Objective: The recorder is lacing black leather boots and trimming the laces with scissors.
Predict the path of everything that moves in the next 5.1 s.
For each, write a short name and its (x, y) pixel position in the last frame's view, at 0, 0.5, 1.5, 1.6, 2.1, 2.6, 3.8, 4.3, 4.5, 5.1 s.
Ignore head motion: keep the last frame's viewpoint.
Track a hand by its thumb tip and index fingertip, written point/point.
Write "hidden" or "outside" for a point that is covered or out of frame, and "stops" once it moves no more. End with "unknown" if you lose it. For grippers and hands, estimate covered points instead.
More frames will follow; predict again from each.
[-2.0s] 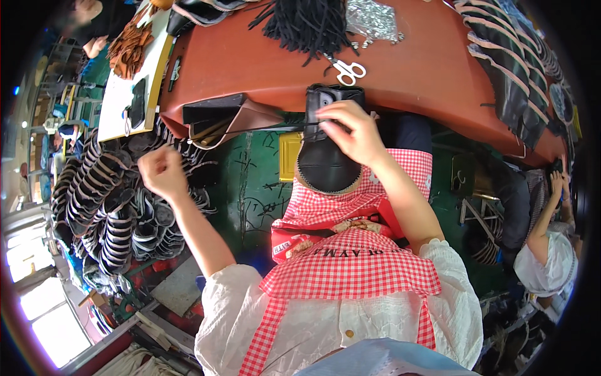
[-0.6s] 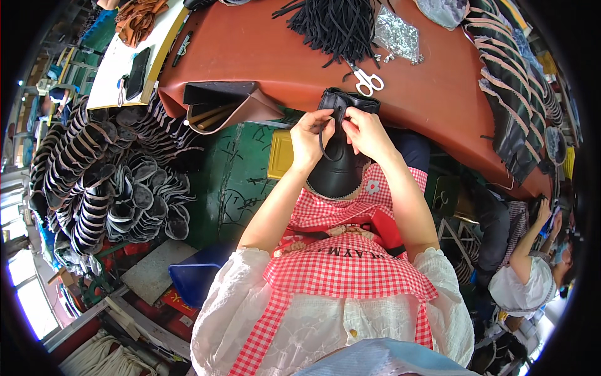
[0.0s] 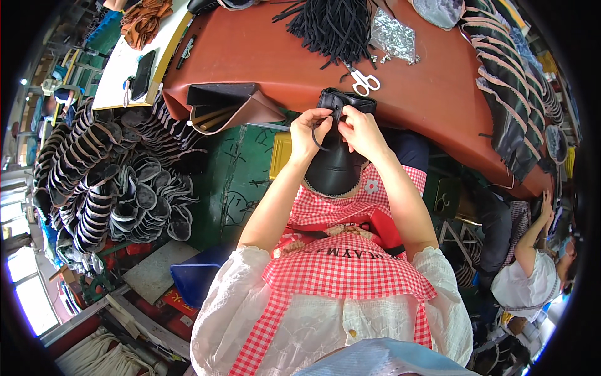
black shoelace: (318, 141) (363, 113) (388, 127) (379, 123) (367, 132) (367, 134) (298, 118) (305, 146) (314, 149) (319, 150)
left hand: (330, 119)/(328, 112) (318, 120)/(317, 109) (371, 112)/(370, 104) (352, 109)/(351, 102) (351, 117)/(355, 110) (353, 116)/(356, 112) (274, 104)/(275, 94) (313, 124)/(311, 119) (325, 130)/(323, 122) (324, 131)/(324, 125)
right hand: (341, 125)/(341, 121) (396, 116)/(397, 114) (393, 123)/(398, 113) (391, 118)/(391, 112) (365, 121)/(368, 115) (363, 121)/(366, 115) (323, 140)/(327, 134) (346, 131)/(348, 128) (344, 133)/(346, 132) (340, 133)/(343, 128)

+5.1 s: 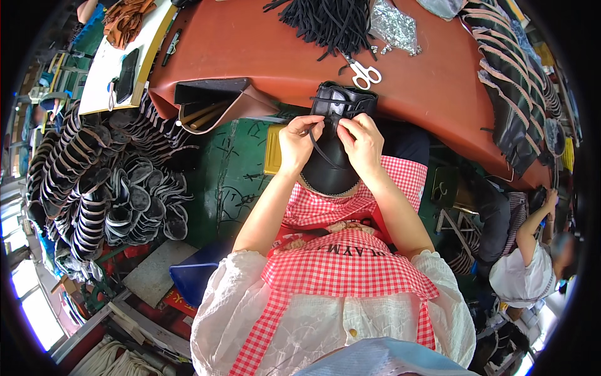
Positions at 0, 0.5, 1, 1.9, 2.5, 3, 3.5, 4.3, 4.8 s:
black leather boot upper: (334, 141) (333, 141) (332, 142) (347, 138) (354, 145) (339, 144) (340, 144) (339, 144) (333, 141)
black shoelace: (316, 147) (317, 147) (310, 148) (436, 161) (395, 136) (364, 134) (365, 134) (287, 111) (315, 117)
left hand: (322, 126)/(321, 119) (326, 124)/(321, 111) (325, 124)/(324, 117) (423, 159)/(423, 154) (365, 106)/(361, 100) (345, 122)/(348, 116) (347, 121)/(349, 117) (253, 119)/(251, 117) (311, 112)/(310, 101)
right hand: (339, 128)/(342, 123) (337, 129)/(338, 123) (338, 128)/(341, 126) (444, 168)/(448, 164) (403, 129)/(408, 123) (361, 125)/(365, 122) (363, 123)/(365, 119) (312, 118)/(311, 108) (338, 116)/(339, 112)

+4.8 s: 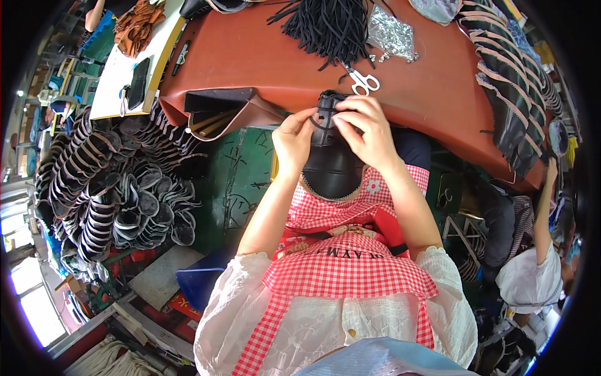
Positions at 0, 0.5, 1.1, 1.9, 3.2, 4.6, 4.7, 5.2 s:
black shoelace: (318, 124) (328, 129) (328, 131) (329, 131) (359, 111) (334, 136) (333, 136) (337, 125)
left hand: (314, 119)/(313, 109) (331, 114)/(327, 108) (336, 117)/(328, 108) (336, 116)/(330, 102) (346, 117)/(345, 100) (323, 151)/(325, 144) (323, 152)/(324, 145) (330, 131)/(332, 121)
right hand: (339, 122)/(340, 119) (351, 110)/(351, 104) (350, 114)/(348, 105) (348, 115)/(344, 106) (380, 119)/(378, 115) (356, 111)/(354, 106) (355, 111)/(353, 106) (351, 112)/(346, 105)

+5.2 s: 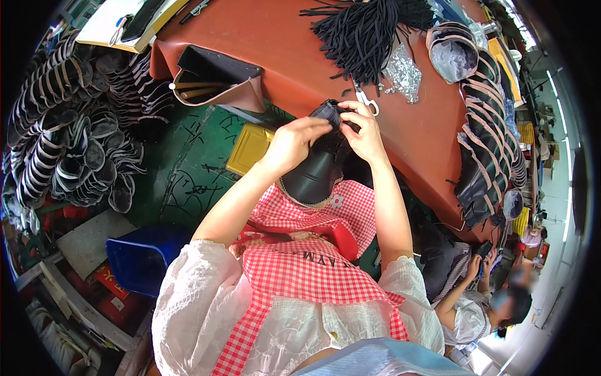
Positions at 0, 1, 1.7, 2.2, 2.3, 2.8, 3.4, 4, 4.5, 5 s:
black shoelace: (329, 134) (312, 114) (339, 142) (339, 139) (339, 138) (345, 142) (346, 144) (346, 144) (353, 148) (352, 147)
left hand: (320, 138)/(325, 128) (291, 109)/(291, 109) (355, 125)/(358, 122) (357, 118)/(358, 115) (363, 117)/(364, 115) (358, 132)/(358, 130) (342, 138)/(341, 137) (345, 136)/(344, 135) (347, 132)/(347, 130) (347, 133)/(349, 131)
right hand: (341, 126)/(341, 118) (370, 129)/(370, 119) (349, 136)/(352, 130) (346, 143)/(348, 142) (344, 145)/(348, 144) (344, 145)/(348, 144) (343, 146)/(347, 146) (343, 145)/(346, 145) (354, 148)/(357, 144) (354, 143)/(354, 142)

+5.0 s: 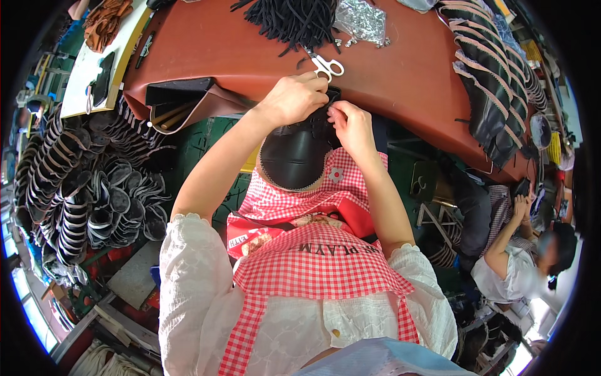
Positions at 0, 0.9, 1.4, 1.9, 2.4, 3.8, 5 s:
black leather boot upper: (297, 140) (296, 138) (299, 139) (298, 136) (295, 139) (272, 150) (263, 154)
black shoelace: (328, 117) (325, 115) (329, 116) (327, 111) (347, 113) (201, 103) (201, 103)
white-handled scissors: (324, 66) (324, 66) (324, 66) (324, 66) (324, 66) (335, 62) (266, 122)
left hand: (318, 104)/(320, 101) (318, 103)/(318, 99) (316, 104)/(318, 101) (317, 101)/(318, 99) (315, 80)/(315, 80) (233, 119)/(230, 133) (213, 141)/(221, 140)
right hand: (332, 111)/(332, 110) (330, 111)/(329, 108) (336, 113)/(340, 113) (329, 110)/(330, 108) (369, 123)/(372, 123) (341, 74)/(343, 67) (281, 133)/(266, 110)

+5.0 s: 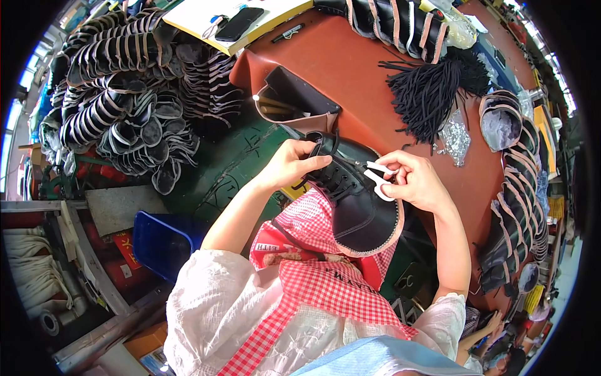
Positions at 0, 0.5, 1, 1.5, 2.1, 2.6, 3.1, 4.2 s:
black leather boot upper: (357, 196) (358, 195) (374, 111) (372, 92) (363, 90) (356, 90) (380, 115) (386, 205)
white-handled scissors: (375, 175) (381, 162) (438, 176) (367, 208) (364, 203) (406, 151) (412, 152) (412, 152)
left hand: (328, 159)/(328, 162) (330, 158)/(331, 162) (316, 137)/(334, 133) (355, 156)/(353, 135) (359, 160)/(351, 132) (353, 152)/(342, 123) (335, 141)/(343, 128) (378, 183)/(362, 177)
right hand: (384, 191)/(380, 167) (392, 175)/(388, 155) (432, 183)/(437, 170) (359, 223)/(370, 205) (358, 215)/(364, 200) (403, 164)/(409, 157) (438, 154)/(441, 153) (394, 178)/(396, 170)

